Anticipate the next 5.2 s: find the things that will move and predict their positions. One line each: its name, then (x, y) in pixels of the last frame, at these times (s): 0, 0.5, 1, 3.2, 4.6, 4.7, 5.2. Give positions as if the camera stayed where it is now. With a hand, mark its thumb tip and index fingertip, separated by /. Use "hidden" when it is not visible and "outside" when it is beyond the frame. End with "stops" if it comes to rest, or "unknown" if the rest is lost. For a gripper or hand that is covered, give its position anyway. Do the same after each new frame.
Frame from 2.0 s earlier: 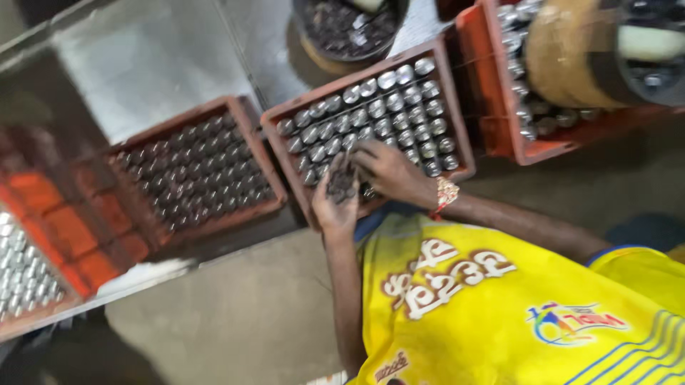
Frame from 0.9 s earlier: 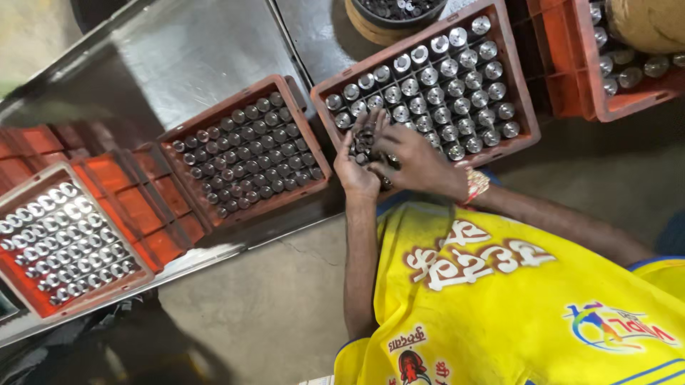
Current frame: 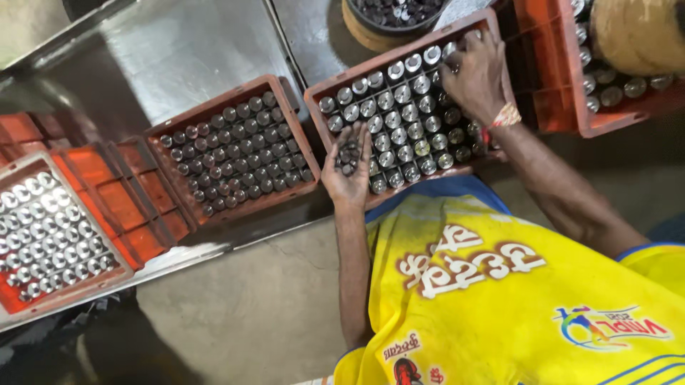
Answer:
handful of small dark round caps: (348, 156) (364, 158) (371, 156) (350, 141) (307, 163) (308, 165) (319, 172)
left hand: (335, 145)/(349, 128) (353, 143)/(370, 124) (363, 142)/(381, 123) (337, 128)/(348, 112) (292, 160)/(298, 150) (294, 162)/(300, 152) (305, 156)/(314, 135)
right hand: (435, 68)/(441, 55) (379, 145)/(381, 131) (391, 149)/(386, 136) (461, 79)/(446, 55) (343, 128)/(341, 118) (351, 138)/(341, 128) (316, 163)/(307, 152)

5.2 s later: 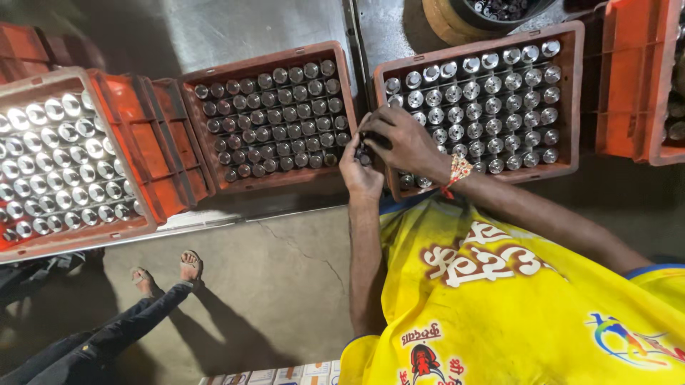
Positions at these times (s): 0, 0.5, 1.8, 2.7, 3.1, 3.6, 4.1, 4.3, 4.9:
handful of small dark round caps: (364, 155) (375, 149) (347, 204) (337, 223) (337, 215) (322, 206) (317, 203) (312, 196) (348, 174)
left hand: (353, 136)/(367, 116) (362, 134)/(377, 117) (333, 200)/(339, 185) (323, 218)/(326, 204) (324, 213)/(328, 199) (306, 201)/(309, 189) (302, 200)/(305, 186) (297, 194)/(299, 181) (334, 165)/(345, 151)
right hand: (372, 145)/(367, 132) (390, 137)/(388, 127) (312, 139)/(305, 135) (334, 148)/(326, 138) (322, 149)/(327, 142) (302, 129)/(307, 128) (299, 126)/(304, 126) (294, 136)/(299, 123) (453, 121)/(455, 116)

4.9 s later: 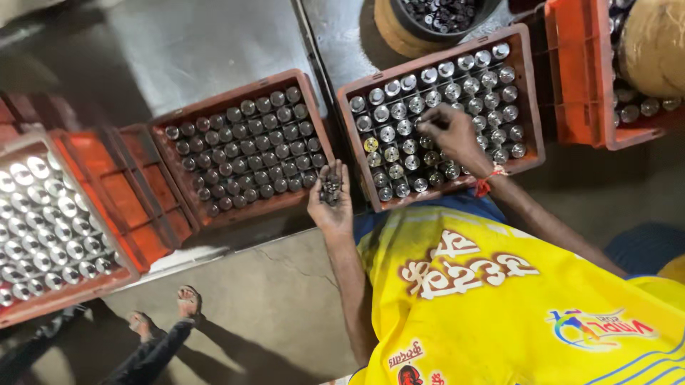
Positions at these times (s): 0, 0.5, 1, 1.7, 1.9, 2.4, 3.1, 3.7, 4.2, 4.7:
handful of small dark round caps: (331, 189) (344, 176) (353, 178) (366, 171) (357, 173) (359, 172) (369, 174) (363, 167) (375, 165) (368, 166)
left hand: (317, 182)/(325, 168) (331, 167)/(342, 155) (341, 168)/(358, 148) (357, 156)/(374, 140) (349, 159)/(366, 145) (347, 159)/(365, 139) (362, 160)/(380, 146) (356, 152)/(373, 140) (370, 148)/(389, 131) (361, 152)/(379, 139)
right hand: (421, 127)/(422, 122) (416, 108)/(420, 106) (391, 125)/(396, 121) (391, 161)/(392, 149) (401, 116)/(405, 108) (386, 140)/(388, 132) (435, 109)/(441, 105) (426, 114)/(437, 107) (397, 165)/(394, 151) (452, 103)/(459, 96)

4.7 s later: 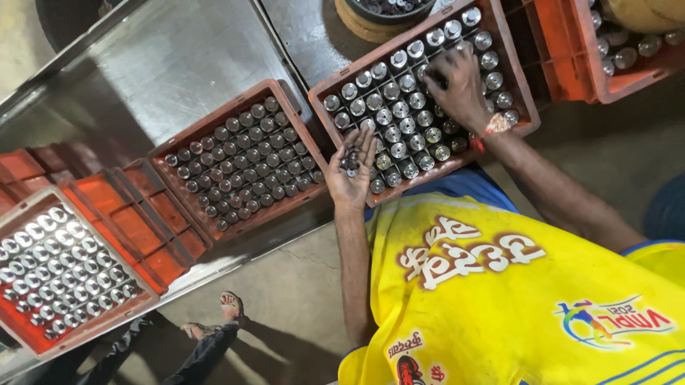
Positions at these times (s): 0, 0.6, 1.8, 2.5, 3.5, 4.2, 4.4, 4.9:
handful of small dark round caps: (350, 160) (361, 163) (358, 156) (367, 159) (359, 163) (369, 152) (377, 151) (377, 154)
left hand: (341, 148)/(356, 133) (352, 150)/(362, 140) (349, 138)/(367, 121) (361, 138)/(379, 121) (352, 145)/(368, 133) (361, 136)/(378, 124) (369, 132)/(384, 116) (371, 134)/(388, 120)
right hand: (428, 80)/(433, 72) (374, 153)/(370, 142) (404, 97)/(399, 91) (392, 145)/(393, 133) (464, 57)/(471, 53) (461, 84)/(459, 72) (399, 133)/(393, 123) (405, 140)/(400, 128)

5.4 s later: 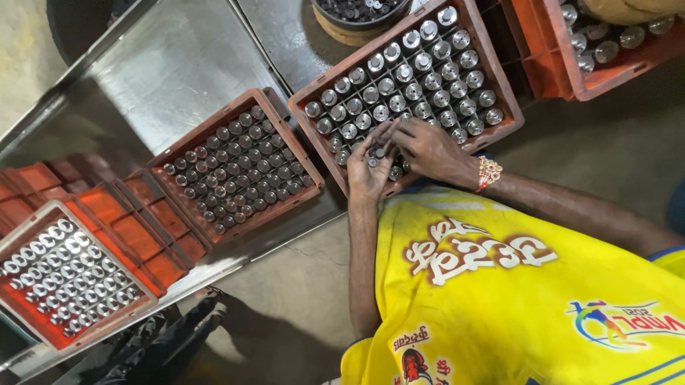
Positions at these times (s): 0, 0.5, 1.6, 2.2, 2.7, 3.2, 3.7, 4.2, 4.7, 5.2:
handful of small dark round caps: (375, 155) (370, 155) (359, 166) (370, 171) (315, 189) (314, 184) (319, 191) (313, 185) (322, 176) (318, 180)
left hand: (367, 137)/(386, 123) (361, 139)/(377, 127) (348, 151)/(364, 136) (357, 155)/(374, 142) (302, 182)/(310, 171) (301, 177)/(308, 168) (306, 184)/(312, 176) (299, 176)/(310, 158) (310, 164)/(322, 154) (305, 167)/(316, 154)
right hand: (403, 150)/(390, 136) (475, 36)/(470, 23) (441, 66)/(445, 56) (378, 149)/(374, 141) (336, 148)/(332, 142) (345, 156)/(337, 150) (338, 146)/(337, 141) (320, 171)/(317, 163) (335, 141)/(341, 133) (353, 153)/(352, 147)

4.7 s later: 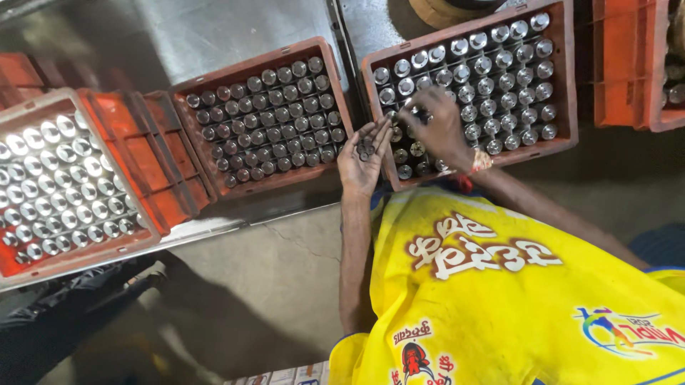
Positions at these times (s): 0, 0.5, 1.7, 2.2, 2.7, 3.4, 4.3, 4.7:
handful of small dark round caps: (365, 149) (362, 151) (364, 151) (381, 150) (382, 144) (384, 146) (376, 154) hidden
left hand: (356, 134)/(372, 126) (353, 135)/(368, 125) (356, 138)/(370, 131) (370, 126)/(394, 114) (373, 130)/(393, 124) (372, 133)/(388, 125) (365, 138)/(388, 129) (372, 130)/(402, 132)
right hand: (400, 114)/(409, 108) (407, 132)/(409, 126) (419, 109)/(430, 105) (400, 141)/(395, 131) (437, 110)/(443, 102) (399, 143)/(397, 132) (462, 116)/(465, 101) (404, 155)/(406, 144)

